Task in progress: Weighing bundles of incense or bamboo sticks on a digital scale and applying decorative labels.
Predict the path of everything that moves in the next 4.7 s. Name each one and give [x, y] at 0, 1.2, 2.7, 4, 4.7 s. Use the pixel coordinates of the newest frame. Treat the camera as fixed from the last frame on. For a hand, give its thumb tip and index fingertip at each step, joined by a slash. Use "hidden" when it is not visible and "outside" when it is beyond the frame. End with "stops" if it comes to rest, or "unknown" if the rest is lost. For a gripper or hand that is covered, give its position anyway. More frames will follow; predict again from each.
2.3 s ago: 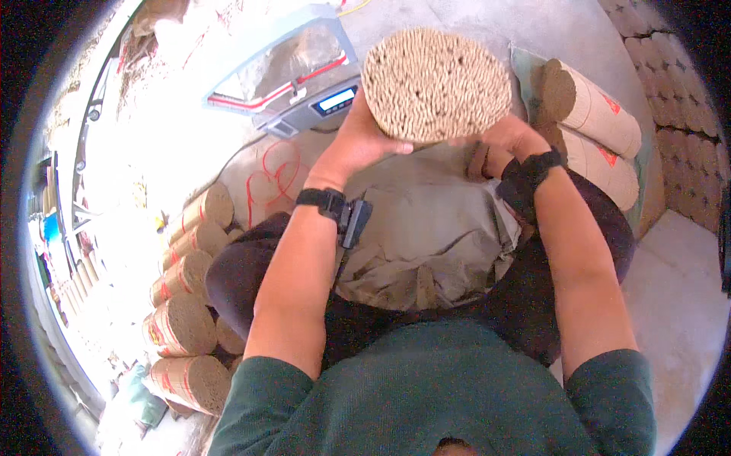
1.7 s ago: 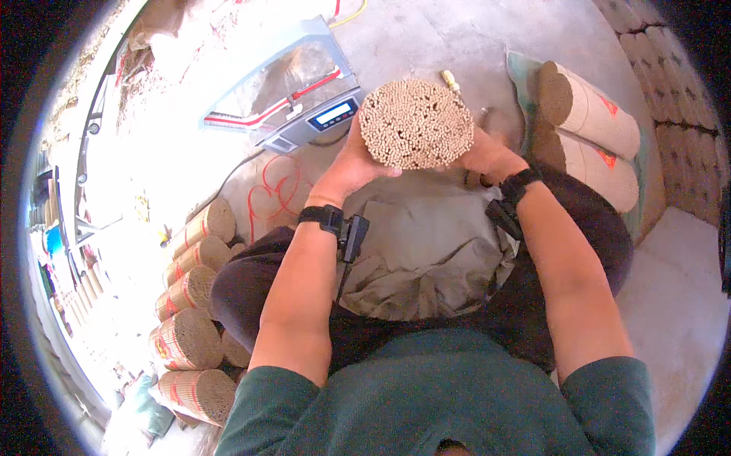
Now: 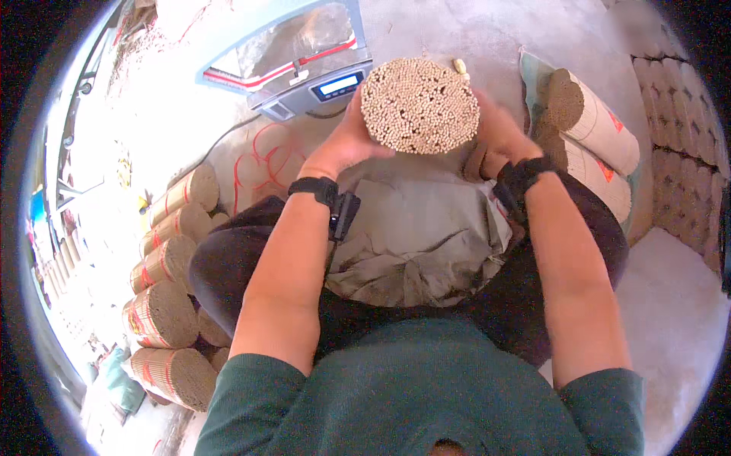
bundle of incense sticks with red label: [419, 106] [362, 181] [314, 131] [321, 115] [318, 125]
left hand: [396, 150]/[367, 78] [326, 141]/[337, 125] [279, 91]/[291, 92] [309, 137]/[320, 131] [306, 141]/[318, 136]
right hand: [450, 121]/[448, 92] [380, 132]/[370, 124] [316, 74]/[316, 89] [350, 110]/[349, 104] [336, 120]/[346, 117]

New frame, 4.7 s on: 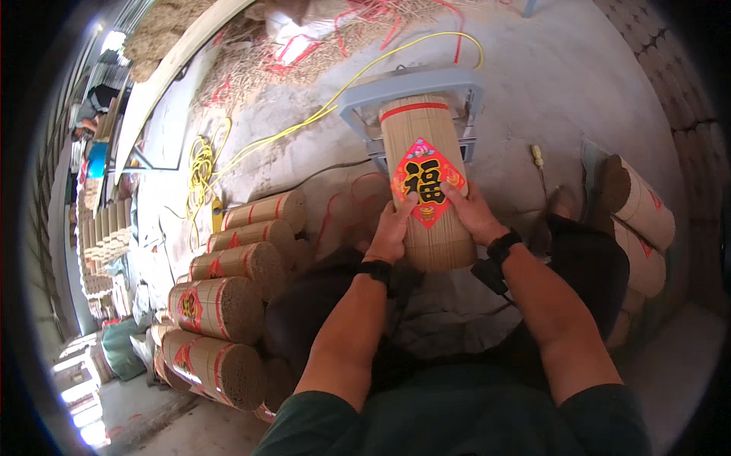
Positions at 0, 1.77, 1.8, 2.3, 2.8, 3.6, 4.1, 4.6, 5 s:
bundle of incense sticks with red label: [426, 185] [413, 130] [414, 130] [415, 128] [420, 129] [421, 127] [439, 178] [455, 241] [516, 279]
left hand: [417, 196]/[422, 194] [396, 127]/[405, 135] [395, 127]/[405, 135] [418, 167]/[406, 156] [416, 152]/[408, 143] [419, 148]/[407, 140] [435, 209]/[434, 196] [429, 327]/[424, 256] [476, 372]/[492, 292]
right hand: [444, 185]/[447, 184] [429, 115]/[448, 127] [430, 114]/[448, 126] [431, 167]/[451, 148] [443, 146]/[450, 135] [448, 144]/[452, 135] [475, 193]/[462, 190] [533, 283]/[519, 230] [605, 254]/[543, 225]

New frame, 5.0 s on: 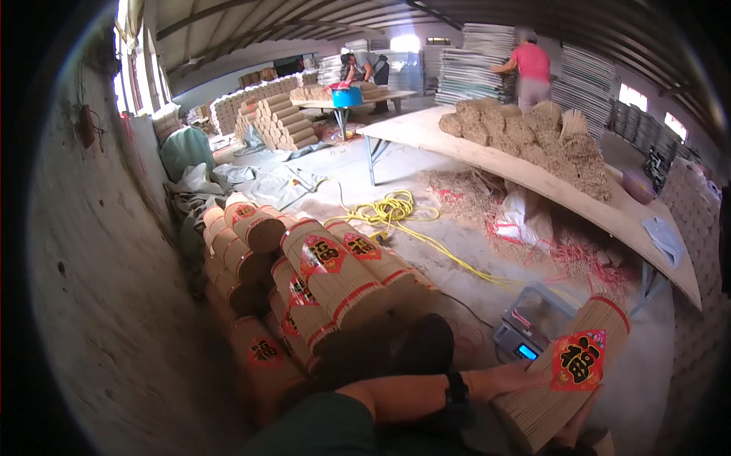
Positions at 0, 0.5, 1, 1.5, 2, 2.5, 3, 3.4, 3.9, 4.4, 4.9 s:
bundle of incense sticks with red label: [568, 370] [627, 330] [578, 312] [524, 341] [511, 363] [519, 352] [517, 349] [517, 353] stops
left hand: [553, 377]/[555, 374] [556, 396]/[576, 377] [516, 287]/[559, 290] [503, 298]/[524, 317] [516, 336]/[514, 343] [525, 330]/[518, 336] [523, 328]/[519, 334] [527, 331]/[521, 336] [533, 330]/[532, 331] [534, 328]/[534, 332] [531, 330]/[528, 337]
right hand: [599, 387]/[581, 367] [649, 379]/[639, 341] [578, 395]/[578, 361] [574, 348]/[555, 337] [526, 359]/[529, 359] [531, 346]/[531, 344] [525, 347]/[530, 348] [525, 348]/[529, 352] [534, 349]/[529, 352] stops

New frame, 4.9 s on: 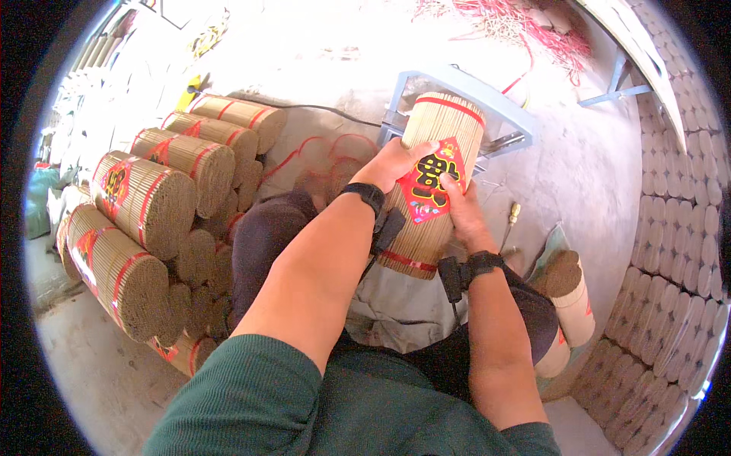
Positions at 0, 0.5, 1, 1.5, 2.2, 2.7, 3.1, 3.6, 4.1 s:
bundle of incense sticks with red label: [429, 185] [421, 187] [396, 210] [276, 270] [155, 323] [141, 318] [155, 331] [167, 318] [152, 361]
left hand: [435, 145]/[436, 151] [434, 153]/[434, 153] [350, 185]/[391, 180] [227, 295]/[349, 294] [108, 363]/[124, 354] [131, 402]/[131, 371] [131, 367]/[133, 338] [133, 341]/[140, 324] [92, 386]/[91, 357]
right hand: [443, 175]/[449, 174] [445, 180]/[445, 175] [530, 340]/[499, 263] outside outside/[324, 436] [343, 407]/[331, 383] [326, 389]/[318, 363] [297, 367]/[296, 341] [354, 316]/[358, 290]

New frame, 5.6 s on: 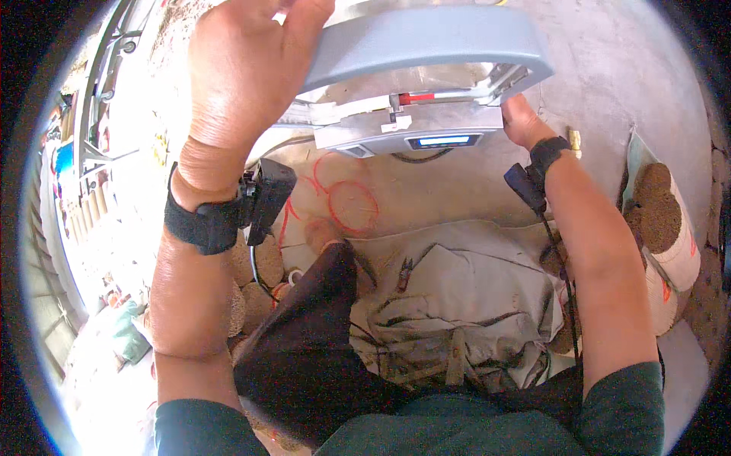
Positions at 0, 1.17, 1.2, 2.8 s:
grey-blue banding machine with digital display: [411, 97] [389, 107] [389, 107] [404, 105]
right hand: [488, 80]/[479, 94] [359, 189]/[366, 158] [354, 187]/[364, 155] [428, 179]/[439, 156]

